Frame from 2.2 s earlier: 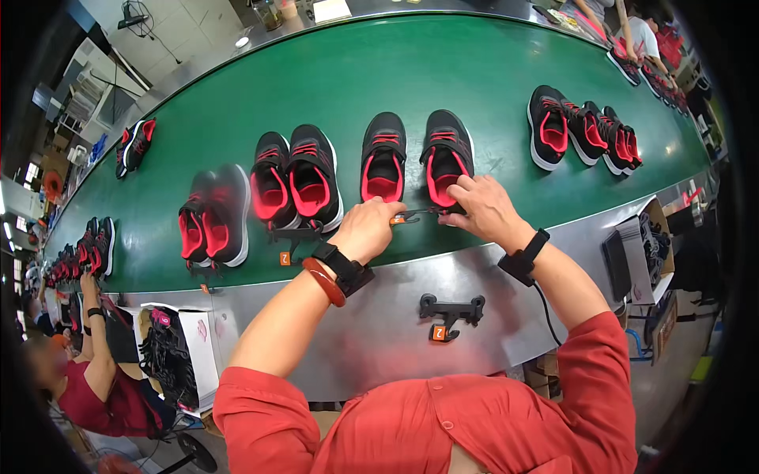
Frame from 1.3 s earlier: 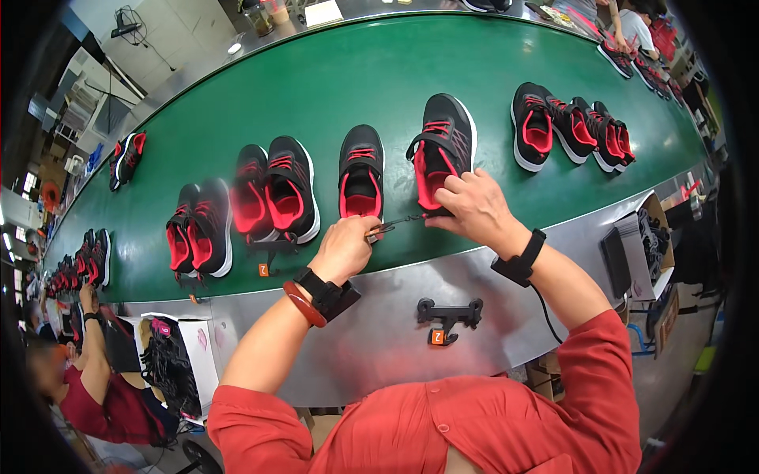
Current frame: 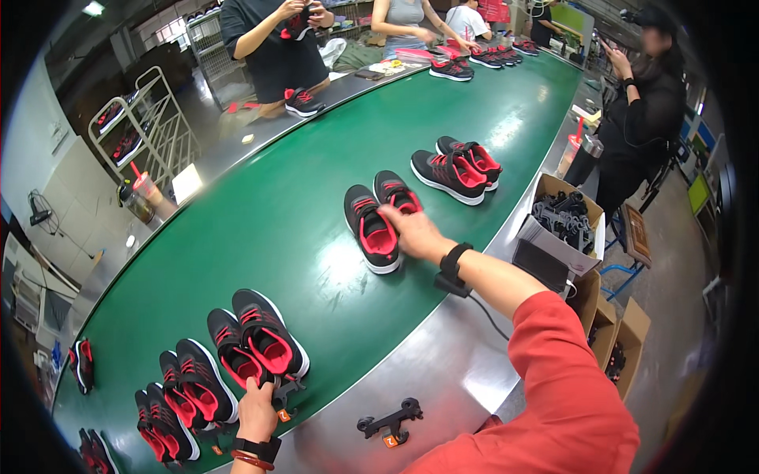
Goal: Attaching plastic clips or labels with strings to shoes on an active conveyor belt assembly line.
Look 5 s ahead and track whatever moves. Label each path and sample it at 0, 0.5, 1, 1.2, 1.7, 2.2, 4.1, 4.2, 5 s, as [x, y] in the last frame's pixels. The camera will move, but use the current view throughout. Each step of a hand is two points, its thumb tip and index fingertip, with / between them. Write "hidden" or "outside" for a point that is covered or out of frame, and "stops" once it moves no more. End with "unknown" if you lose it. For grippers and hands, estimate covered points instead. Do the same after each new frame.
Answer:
black and red sneaker, left foot: [235, 348] [233, 354] [226, 374] stops
black and red sneaker, right foot: [269, 334] [267, 340] [251, 359] stops
black and red sneaker, left foot: [371, 229] [323, 293] [305, 318] [309, 314] [285, 329] [284, 330] [269, 326] [269, 324] [256, 344]
black and red sneaker, right foot: [398, 199] [350, 264] [330, 306] [330, 306] [330, 306] [330, 306] [308, 308] [309, 305] [286, 326]
black and red sneaker, left foot: [448, 177] [448, 177] [448, 177] [448, 177] [448, 177] [448, 177] [419, 207] [423, 206] [342, 283]
black and red sneaker, right foot: [472, 160] [472, 160] [472, 160] [472, 160] [472, 160] [472, 160] [441, 180] [444, 180] [364, 271]
black plastic shoe hanger with orange tag: [286, 393] [281, 397] [264, 414] stops
black plastic shoe hanger with orange tag: [390, 421] [390, 421] [393, 412] [395, 412] [369, 365] [359, 381] [319, 360] [319, 358] [313, 365]
left hand: [267, 400]/[272, 389] [269, 400]/[272, 380] [312, 363]/[312, 336] [319, 346]/[318, 334] [328, 368]/[327, 362] [328, 367]/[325, 361] [311, 367]/[311, 355] [307, 369]/[308, 357] [304, 363]/[304, 354]
right hand: [401, 232]/[385, 210] [346, 327]/[343, 309] [413, 417]/[397, 404] [410, 418]/[402, 405] [373, 365]/[369, 365] [365, 377]/[358, 372] [437, 219]/[448, 188] [440, 219]/[453, 189] [377, 302]/[379, 283]

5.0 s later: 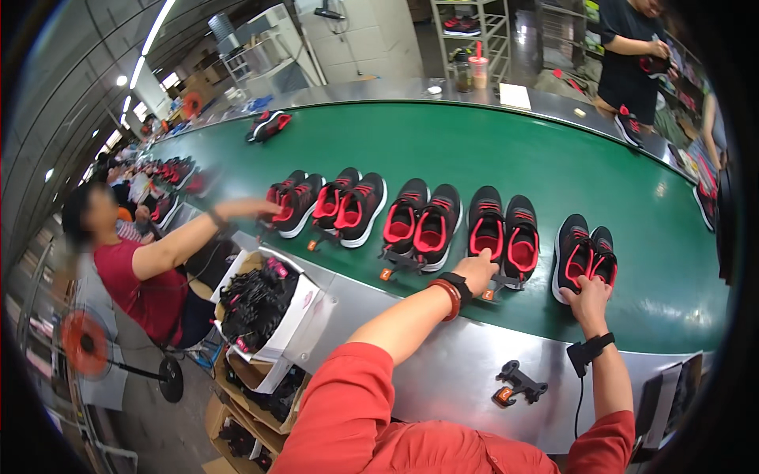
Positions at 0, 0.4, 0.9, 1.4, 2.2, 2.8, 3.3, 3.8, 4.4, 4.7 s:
black and red sneaker, left foot: [485, 225] [388, 205] stops
black and red sneaker, right foot: [521, 237] [419, 215] stops
black and red sneaker, left foot: [572, 256] [560, 257] [567, 252] [551, 246] [531, 241] [510, 237] [510, 237] [510, 237] [495, 227] [484, 226]
black and red sneaker, right foot: [601, 261] [585, 264] [585, 264] [585, 264] [585, 264] [556, 253] [558, 250] [550, 247] [525, 242] [517, 240]
black and red sneaker, left foot: hidden hidden hidden hidden [594, 238] [594, 238] [594, 238] [594, 238] [578, 245] [568, 244]
black and red sneaker, right foot: hidden hidden hidden hidden [622, 240] [622, 240] [622, 240] [622, 240] [611, 242] [599, 241]
black plastic shoe hanger with orange tag: [500, 282] [469, 273] [427, 260] stops
black plastic shoe hanger with orange tag: [522, 382] [522, 381] [528, 383] [553, 329] [533, 315] [520, 288] [513, 286] [508, 285] [504, 283] [496, 282]
left hand: [484, 276]/[490, 272] [512, 286]/[525, 273] [556, 283]/[558, 282] [524, 299]/[531, 293] [527, 286]/[535, 277] [502, 289]/[516, 282] [486, 284]/[502, 280] [498, 279]/[502, 276] [483, 281]/[487, 276] [471, 285]/[489, 269]
right hand: [566, 297]/[580, 287] [523, 401]/[533, 367] [531, 398]/[543, 384] [553, 332]/[545, 337] [536, 313]/[533, 324] [550, 305]/[558, 282] [534, 301]/[550, 289] [526, 290]/[537, 278] [590, 285]/[610, 246] [577, 286]/[584, 259]

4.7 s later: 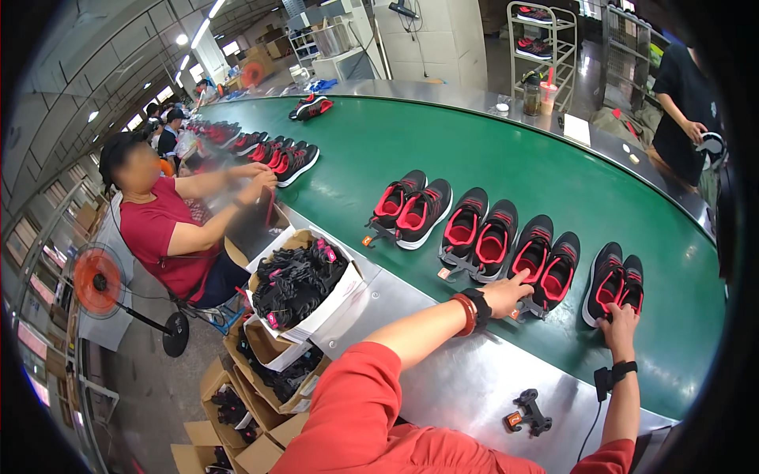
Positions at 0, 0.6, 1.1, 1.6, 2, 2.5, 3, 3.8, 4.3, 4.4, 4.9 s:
black and red sneaker, left foot: [530, 251] [464, 225] stops
black and red sneaker, right foot: [557, 271] [495, 243] stops
black and red sneaker, left foot: [602, 284] [595, 292] [589, 286] [587, 285] [577, 279] [508, 269] stops
black and red sneaker, right foot: [630, 288] [601, 313] [601, 313] [601, 313] [601, 313] [595, 304] [594, 294] [551, 292] stops
black plastic shoe hanger with orange tag: [530, 307] [452, 268] stops
black plastic shoe hanger with orange tag: [531, 412] [531, 412] [530, 406] [545, 360] [554, 353] [560, 325] [548, 320] [518, 320] stops
left hand: [508, 305]/[527, 293] [553, 314]/[571, 302] [546, 335]/[551, 329] [548, 334]/[551, 328] [549, 339]/[572, 330] [535, 325]/[550, 322] [525, 318]/[533, 317] [492, 362]/[515, 340] [501, 355]/[518, 338] [503, 353]/[519, 337] [516, 344]/[525, 330]
right hand: [600, 328]/[611, 303] [548, 389]/[563, 367] [535, 403]/[538, 399] [547, 363]/[542, 367] [562, 347]/[552, 350] [574, 341]/[587, 324] [560, 338]/[574, 327] [581, 383]/[594, 365] [592, 376]/[599, 371] [596, 375]/[601, 371] [609, 368]/[613, 364]

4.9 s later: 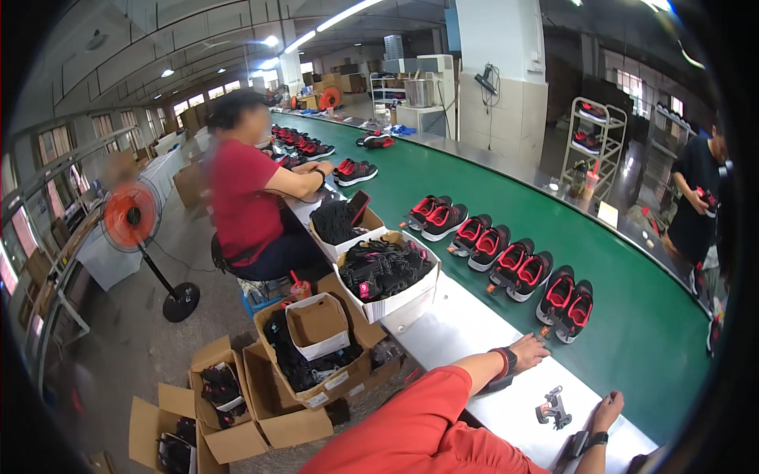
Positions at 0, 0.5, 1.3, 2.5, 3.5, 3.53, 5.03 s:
left hand: [539, 362]/[547, 354] [540, 369]/[551, 350] [541, 373]/[552, 353] [516, 368]/[529, 348] [525, 379]/[535, 364] [525, 378]/[535, 364] [530, 384]/[539, 370]
right hand: [609, 400]/[612, 397] [607, 402]/[608, 399] [608, 405]/[610, 402] [590, 402]/[598, 397] [594, 412]/[596, 411] stops

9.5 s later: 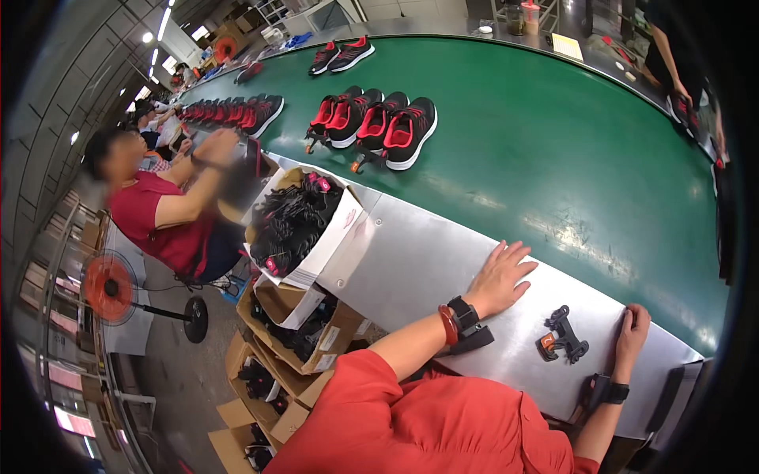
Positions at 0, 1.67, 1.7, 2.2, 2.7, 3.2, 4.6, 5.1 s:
black and red sneaker, left foot: hidden [632, 196] [631, 194] [600, 166] [607, 182] [598, 179] [548, 159] [556, 156]
black and red sneaker, right foot: hidden [664, 217] [664, 217] [664, 217] [664, 217] [656, 214] [598, 191] [608, 181]
black and red sneaker, left foot: hidden hidden hidden hidden hidden hidden [655, 208] [629, 209]
black and red sneaker, right foot: hidden hidden hidden hidden hidden hidden [688, 228] [664, 221]
black plastic shoe hanger with orange tag: [565, 334] [525, 338] [527, 335] [604, 262] [603, 244] [613, 221] [572, 218] [594, 206]
left hand: [527, 284]/[533, 266] [602, 205]/[617, 201] [602, 206]/[615, 203] [590, 227]/[599, 226] [585, 223]/[609, 216] [582, 219]/[592, 219] [525, 210]/[534, 211] [529, 188]/[558, 183]
right hand: [631, 313]/[631, 309] [544, 350]/[555, 343] [550, 347]/[558, 341] [607, 276]/[610, 258] [606, 251]/[595, 243] [636, 250]/[646, 242] [634, 243]/[644, 233] [555, 335]/[569, 314]

